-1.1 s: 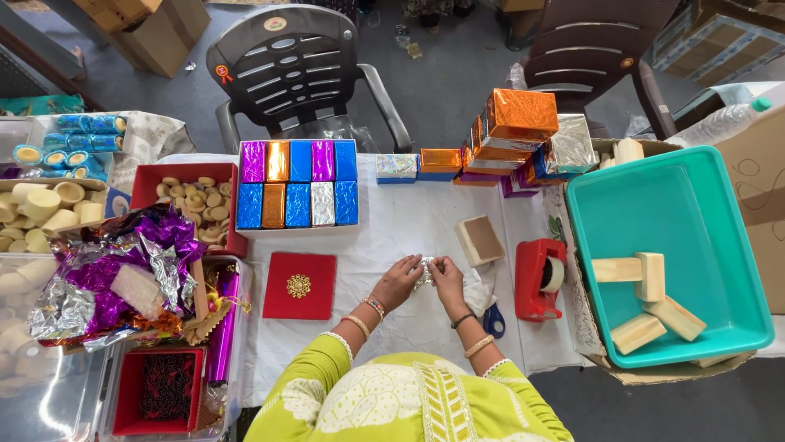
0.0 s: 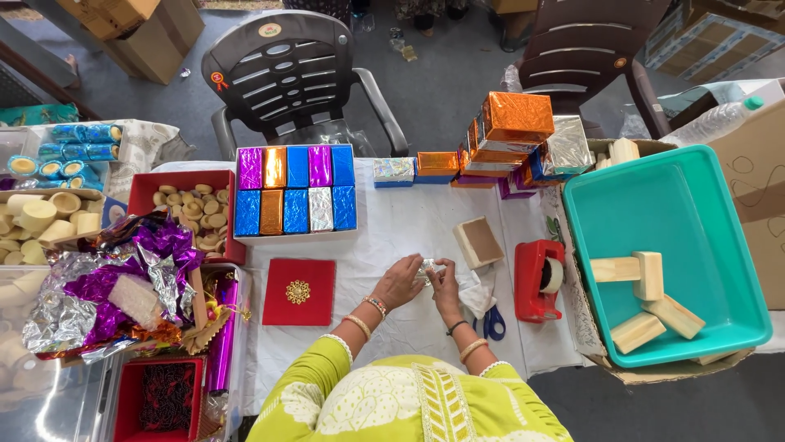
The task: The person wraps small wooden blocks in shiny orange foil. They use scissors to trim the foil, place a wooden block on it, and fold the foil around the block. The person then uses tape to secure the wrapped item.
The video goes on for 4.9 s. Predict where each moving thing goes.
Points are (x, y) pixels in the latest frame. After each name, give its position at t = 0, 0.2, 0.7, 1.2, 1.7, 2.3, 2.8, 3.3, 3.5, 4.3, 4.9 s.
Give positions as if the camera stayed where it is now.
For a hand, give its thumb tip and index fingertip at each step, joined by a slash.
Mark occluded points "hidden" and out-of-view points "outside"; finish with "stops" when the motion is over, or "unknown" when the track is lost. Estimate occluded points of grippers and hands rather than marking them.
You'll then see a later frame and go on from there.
foil-wrapped wooden block: (428, 271) (422, 275) (433, 265) (431, 260) stops
left hand: (424, 281)/(422, 261) (421, 276)/(422, 253) (412, 271)/(406, 255) (423, 265)/(419, 244) (422, 250)/(418, 241) (424, 261)/(423, 248) stops
right hand: (427, 268)/(437, 263) (444, 270)/(444, 267) (441, 275)/(460, 253) (425, 270)/(430, 247) (424, 262)/(429, 248) (431, 261)/(437, 248) (441, 248)/(446, 245) (443, 245)/(451, 242) (437, 256)/(449, 240) (434, 256)/(440, 248) (432, 260)/(448, 248)

